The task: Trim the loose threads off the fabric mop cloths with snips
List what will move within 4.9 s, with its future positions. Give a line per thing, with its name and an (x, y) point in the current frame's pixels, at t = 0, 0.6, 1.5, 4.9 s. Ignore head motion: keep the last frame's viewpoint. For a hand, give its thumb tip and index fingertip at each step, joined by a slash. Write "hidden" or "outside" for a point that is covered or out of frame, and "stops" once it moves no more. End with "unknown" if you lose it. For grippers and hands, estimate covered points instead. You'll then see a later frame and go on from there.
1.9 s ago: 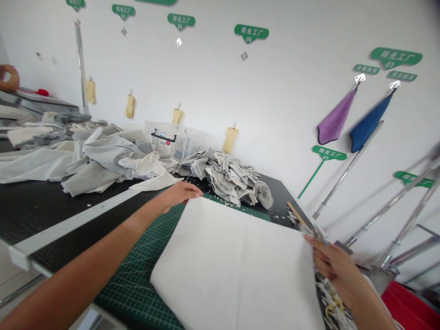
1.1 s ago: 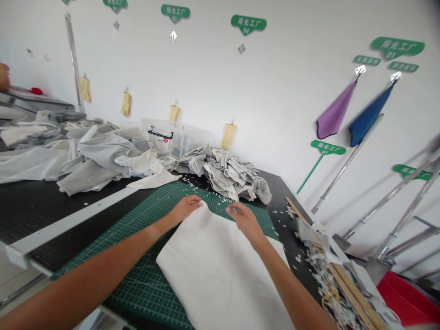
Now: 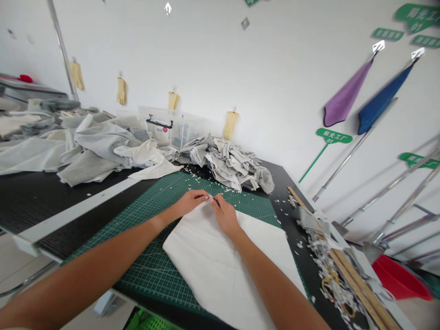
white mop cloth: (223, 261) (224, 262) (224, 264) (263, 190)
left hand: (209, 197)/(211, 199) (209, 198)/(211, 201) (208, 199)/(210, 204) (198, 131)/(203, 126)

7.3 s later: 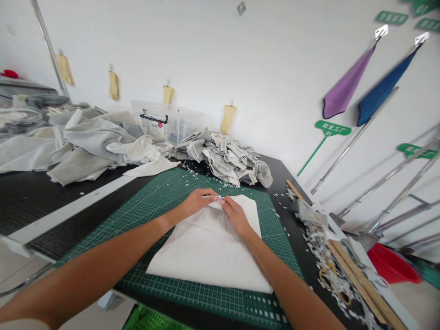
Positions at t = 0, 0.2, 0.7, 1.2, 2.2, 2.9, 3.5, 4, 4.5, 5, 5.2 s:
white mop cloth: (210, 247) (210, 248) (209, 248) (209, 247) (209, 247) (210, 247) (214, 245) (214, 248) (235, 210) (283, 188) (279, 193)
blue thread snips: (223, 200) (223, 200) (223, 201) (222, 201) (222, 202) (232, 199) (260, 202) (268, 210) stops
left hand: (217, 198)/(219, 199) (217, 199)/(219, 200) (218, 200)/(219, 202) (217, 199)/(219, 201) (216, 201)/(218, 202) (217, 199)/(218, 201) (216, 197)/(218, 198) (219, 200)/(222, 197) (212, 195)/(211, 197) (195, 167)/(195, 176) (192, 157)/(194, 165)
right hand: (224, 201)/(224, 210) (223, 202)/(224, 210) (224, 201)/(224, 209) (223, 202)/(224, 209) (222, 203)/(223, 210) (231, 197)/(230, 202) (257, 197)/(258, 196) (226, 198)/(224, 201) (281, 152)/(279, 153) (371, 135)/(373, 136) (363, 147)/(364, 151)

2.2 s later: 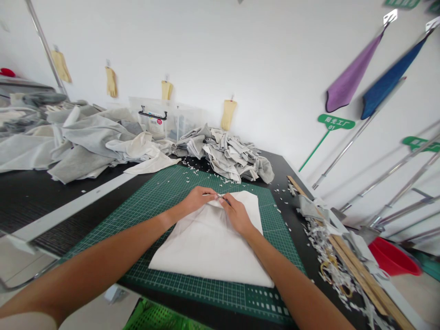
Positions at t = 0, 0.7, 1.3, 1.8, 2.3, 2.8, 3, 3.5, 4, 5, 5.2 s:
white mop cloth: (211, 243) (212, 242) (216, 240) (215, 243) (236, 204) (292, 177) (288, 184) (277, 179) (238, 222) (78, 133) (77, 158)
blue thread snips: (223, 198) (233, 195) (261, 198) (270, 205) stops
left hand: (217, 197)/(219, 198) (218, 195)/(219, 198) (217, 193)/(219, 194) (220, 196)/(223, 193) (213, 191)/(211, 193) (195, 163)/(196, 172) (192, 152)/(194, 160) (181, 128)/(186, 128) (247, 184)/(250, 185) (129, 137)/(129, 138) (125, 155)/(124, 152)
right hand: (223, 199)/(224, 206) (232, 193)/(231, 198) (258, 193)/(260, 191) (227, 194)/(225, 197) (283, 146)/(281, 148) (379, 126)/(381, 127) (370, 139)/(371, 144) (357, 154)/(357, 158) unknown

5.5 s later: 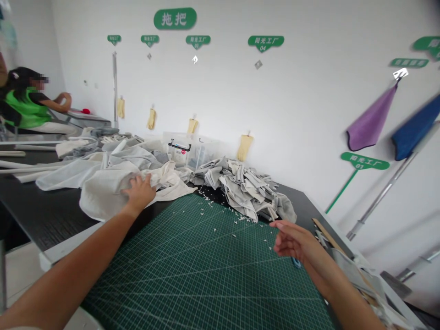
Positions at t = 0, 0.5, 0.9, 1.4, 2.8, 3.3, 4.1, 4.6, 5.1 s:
white mop cloth: (110, 191) (121, 189) (119, 186) (119, 190) (113, 195) stops
grey mop cloth with white edging: hidden hidden hidden hidden (200, 174) (204, 163) (238, 246) (252, 260) (249, 268)
left hand: (156, 185)/(150, 175) (175, 190)/(170, 177) (163, 180)/(162, 174) (174, 176)/(171, 171) (197, 175)/(198, 175) (201, 153)/(202, 152) (235, 223)/(237, 224) (249, 244)/(248, 247) (247, 253)/(243, 256)
right hand: (276, 223)/(272, 224) (266, 217)/(263, 220) (252, 213)/(249, 221) (245, 222)/(242, 231) (242, 229)/(239, 237) (243, 229)/(240, 235) (253, 256)/(244, 251) (255, 245)/(258, 259) (256, 248)/(249, 260)

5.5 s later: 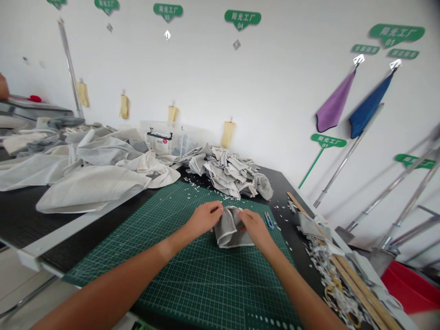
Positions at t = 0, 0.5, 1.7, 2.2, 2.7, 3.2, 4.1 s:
blue thread snips: (269, 220) (269, 220) (269, 220) (271, 221) (264, 218) (254, 215) (211, 203)
grey mop cloth with white edging: (232, 229) (229, 215) (224, 267) (221, 265) (221, 261) (220, 261) (210, 261)
left hand: (223, 211)/(224, 217) (198, 184)/(198, 190) (197, 228)/(204, 211) (198, 210)/(199, 209) (195, 204)/(194, 209) stops
right hand: (239, 211)/(238, 222) (264, 196)/(258, 201) (265, 232)/(265, 235) (271, 224)/(276, 226) (263, 220)/(270, 226) (252, 219)/(258, 219) (212, 206)/(212, 204)

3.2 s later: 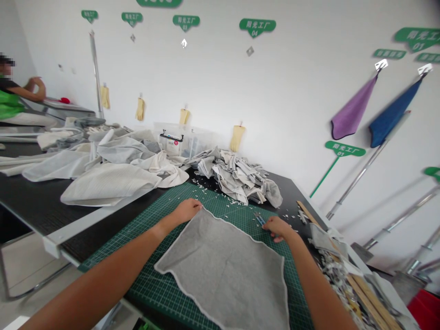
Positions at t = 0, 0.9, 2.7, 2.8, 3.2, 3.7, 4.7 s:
blue thread snips: (261, 222) (219, 207) (216, 212) (216, 213) (212, 212) stops
grey mop cloth with white edging: (225, 267) (216, 266) stops
left hand: (202, 207)/(201, 214) (203, 207)/(203, 212) (207, 203)/(207, 205) stops
right hand: (260, 227)/(266, 226) (220, 209)/(220, 207) (223, 205)/(216, 213) (223, 205)/(216, 214) (220, 207)/(215, 216) (216, 209)/(215, 217) (214, 211)/(214, 217)

